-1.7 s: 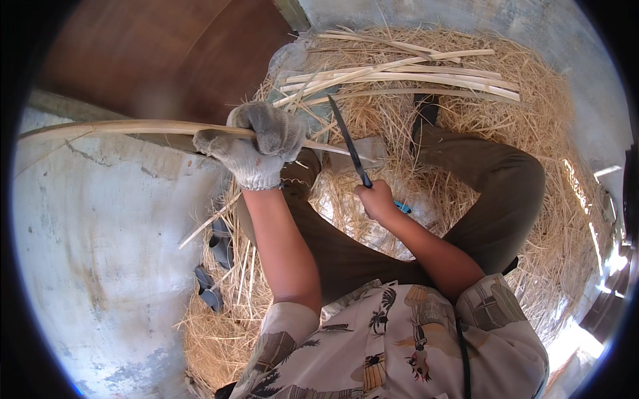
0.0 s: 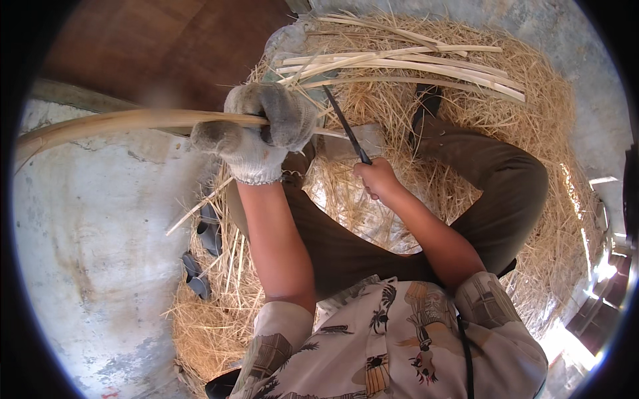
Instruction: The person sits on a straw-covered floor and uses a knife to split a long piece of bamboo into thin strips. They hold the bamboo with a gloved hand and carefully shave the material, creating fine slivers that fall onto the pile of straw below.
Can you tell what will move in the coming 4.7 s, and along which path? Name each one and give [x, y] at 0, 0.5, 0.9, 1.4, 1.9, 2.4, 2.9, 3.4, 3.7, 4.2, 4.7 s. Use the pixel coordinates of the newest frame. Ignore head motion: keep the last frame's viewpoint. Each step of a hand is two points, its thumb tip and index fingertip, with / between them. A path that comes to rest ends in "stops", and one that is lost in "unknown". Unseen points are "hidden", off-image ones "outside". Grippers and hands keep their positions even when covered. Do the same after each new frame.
long bamboo strip: [240, 119] [235, 106] [229, 110] [233, 112] [231, 115] [233, 111] [240, 109] [238, 111] [240, 113] [251, 113] [238, 109]
large black knife: [348, 132] [365, 114] [356, 126] [369, 118] [382, 109] [412, 111] [404, 121] [360, 140] [379, 107] [377, 127] [368, 153]
left hand: [198, 129]/[265, 109] [181, 106]/[260, 95] [159, 138]/[249, 115] [163, 140]/[261, 113] [165, 140]/[256, 117] [163, 133]/[255, 108] [169, 130]/[256, 113] [163, 134]/[259, 116] [167, 136]/[262, 116] [173, 130]/[277, 108] [169, 130]/[258, 114]
right hand: [356, 170]/[365, 180] [357, 159]/[363, 171] [356, 168]/[367, 178] [361, 165]/[370, 176] [362, 160]/[372, 174] [366, 160]/[371, 178] [360, 168]/[365, 180] [358, 173]/[365, 188] [359, 158]/[366, 175] [365, 164]/[368, 172] [372, 177]/[377, 183]

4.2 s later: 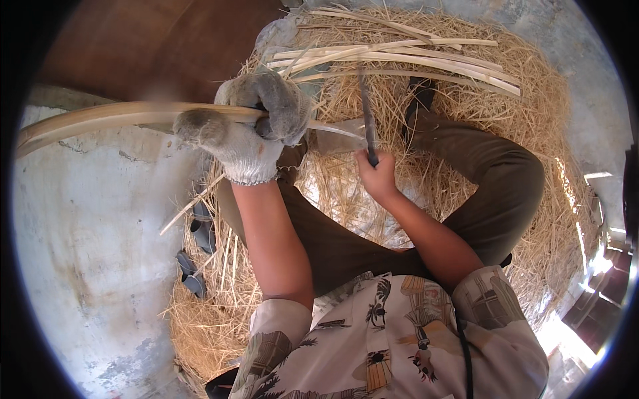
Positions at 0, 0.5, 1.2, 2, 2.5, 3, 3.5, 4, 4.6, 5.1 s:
long bamboo strip: [238, 112] [225, 109] [212, 175] [205, 159] [205, 151] [137, 180] [148, 246] [268, 211] [246, 213] [241, 197]
large black knife: [368, 122] [360, 148] [345, 146] [381, 158] [395, 157] stops
blue utility knife: [398, 194] [398, 194] [398, 194] [398, 194] [369, 182] [364, 172] [301, 177] [317, 182] [303, 187] [346, 164]
left hand: [159, 133]/[265, 106] [155, 133]/[245, 113] [112, 297]/[158, 245] [94, 206]/[155, 171] [118, 154]/[148, 122] [138, 158]/[173, 146] [150, 241]/[196, 220] [220, 296]/[233, 277] [178, 304]/[214, 269] [152, 265]/[199, 226]
right hand: [358, 160]/[361, 168] [365, 172]/[370, 178] [351, 165]/[354, 171] [374, 171]/[375, 176] [383, 191]/[384, 180] [367, 179]/[377, 177] [321, 161]/[330, 166] [324, 195]/[332, 202] [312, 194]/[316, 197] [327, 172]/[331, 170]

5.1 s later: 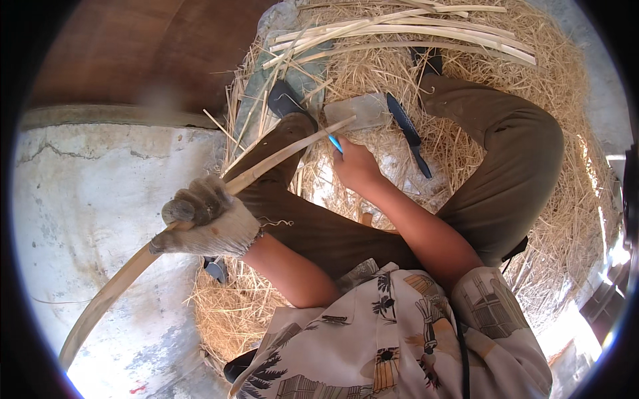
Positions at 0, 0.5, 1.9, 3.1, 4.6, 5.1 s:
long bamboo strip: [233, 187] [249, 182] [256, 188] [261, 183] [285, 181] [257, 174]
blue utility knife: [336, 145] [290, 168] [316, 153] [326, 142] [353, 138] [317, 139]
left hand: [151, 259]/[194, 218] [158, 258]/[209, 226] [185, 282]/[228, 243] [178, 286]/[226, 239] [192, 286]/[244, 235] [172, 262]/[219, 218]
right hand: [333, 152]/[337, 149] [294, 173]/[307, 183] [317, 157]/[329, 171] [329, 144]/[335, 159] [354, 138]/[357, 154] [318, 142]/[323, 156]

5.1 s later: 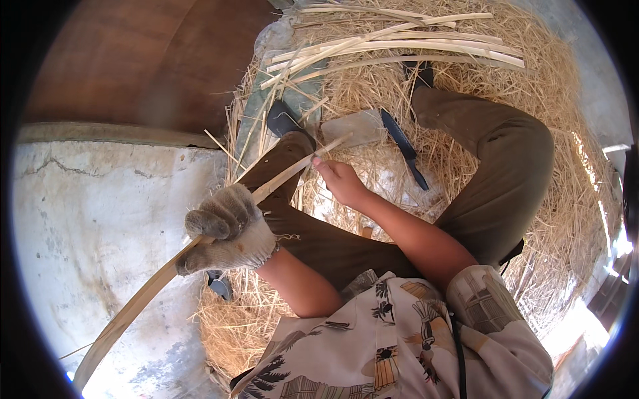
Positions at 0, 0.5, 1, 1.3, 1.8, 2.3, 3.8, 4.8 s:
long bamboo strip: [258, 196] [264, 160] [460, 173] [508, 249] [488, 210] [467, 227] [423, 243] [468, 239]
blue utility knife: [315, 159] [357, 133] [593, 184] [602, 223] [514, 214] [493, 222] [587, 208] [505, 234]
left hand: [181, 277]/[224, 236] [168, 249]/[194, 223] [415, 331]/[435, 306] [455, 297]/[463, 273] [480, 233]/[471, 233] [459, 242]/[452, 233] [324, 304]/[317, 293] [466, 254]/[447, 246]
right hand: [316, 162]/[322, 175] [347, 96]/[353, 111] [593, 146]/[593, 174] [600, 202]/[588, 193] [507, 225]/[517, 224] [485, 231]/[501, 237] [581, 210]/[577, 214] [494, 242]/[502, 247]

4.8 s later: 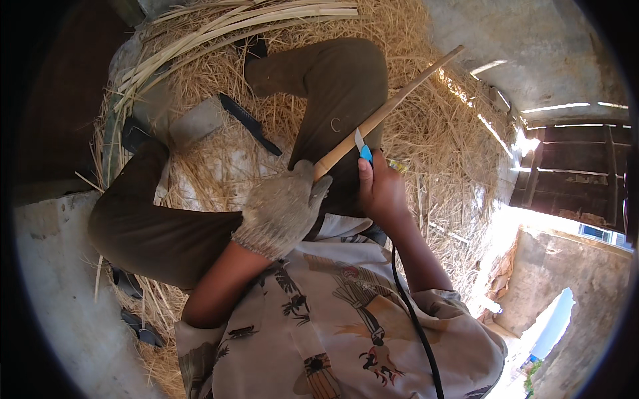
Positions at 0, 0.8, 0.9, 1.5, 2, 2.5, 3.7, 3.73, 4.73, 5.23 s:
long bamboo strip: [321, 168] [276, 211] [274, 212] [259, 215] [185, 192] [287, 187] [284, 205] [282, 208] [165, 183] [276, 192]
blue utility knife: [365, 154] [367, 147] [368, 148] [377, 142] [389, 139] [401, 158] [368, 146] [369, 146] [383, 138] [413, 145]
left hand: [325, 183]/[303, 183] [246, 261]/[232, 256] [231, 271]/[216, 264] [166, 338]/[159, 326] [150, 340]/[148, 330] [253, 244]/[236, 236] [241, 268]/[233, 261] [237, 272]/[229, 265] [144, 365]/[147, 357] [258, 221]/[250, 210]
right hand: [356, 165]/[370, 169] [359, 156]/[369, 162] [360, 156]/[369, 162] [371, 148]/[371, 162] [387, 145]/[376, 161] [394, 162]/[381, 174] [359, 154]/[370, 164] [359, 153]/[370, 164] [383, 145]/[376, 160] [404, 148]/[394, 161]

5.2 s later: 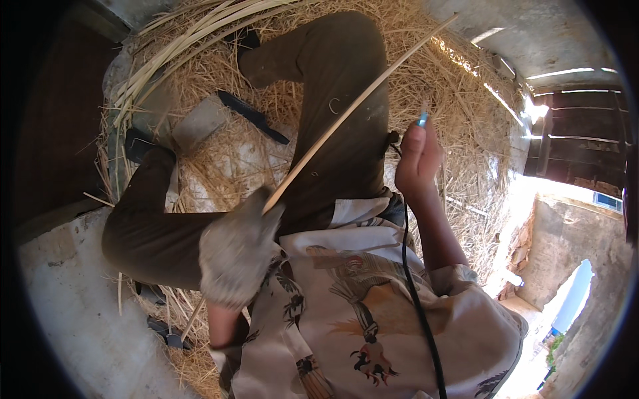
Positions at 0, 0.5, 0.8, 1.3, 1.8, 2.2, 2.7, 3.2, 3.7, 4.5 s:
long bamboo strip: [285, 185] [350, 118] [353, 118] [337, 136] [313, 164] [291, 188] [284, 205] [130, 243] [296, 121] [349, 119]
blue utility knife: [422, 121] [374, 129] [375, 129] [370, 135] [379, 125] [378, 121] [379, 125] [400, 114] [393, 129] [374, 125]
left hand: [269, 217]/[260, 206] [334, 144]/[333, 137] [337, 147]/[335, 133] [331, 153]/[323, 149] [309, 179]/[299, 172] [260, 240]/[251, 227] [226, 297]/[217, 275] [166, 351]/[165, 338] [296, 143]/[290, 142] [350, 134]/[330, 131]
right hand: [412, 124]/[404, 139] [368, 139]/[383, 144] [365, 137]/[381, 144] [359, 143]/[379, 149] [364, 138]/[378, 140] [370, 129]/[381, 135] [366, 133]/[379, 137] [393, 120]/[389, 123] [382, 133]/[387, 143] [370, 137]/[383, 134]

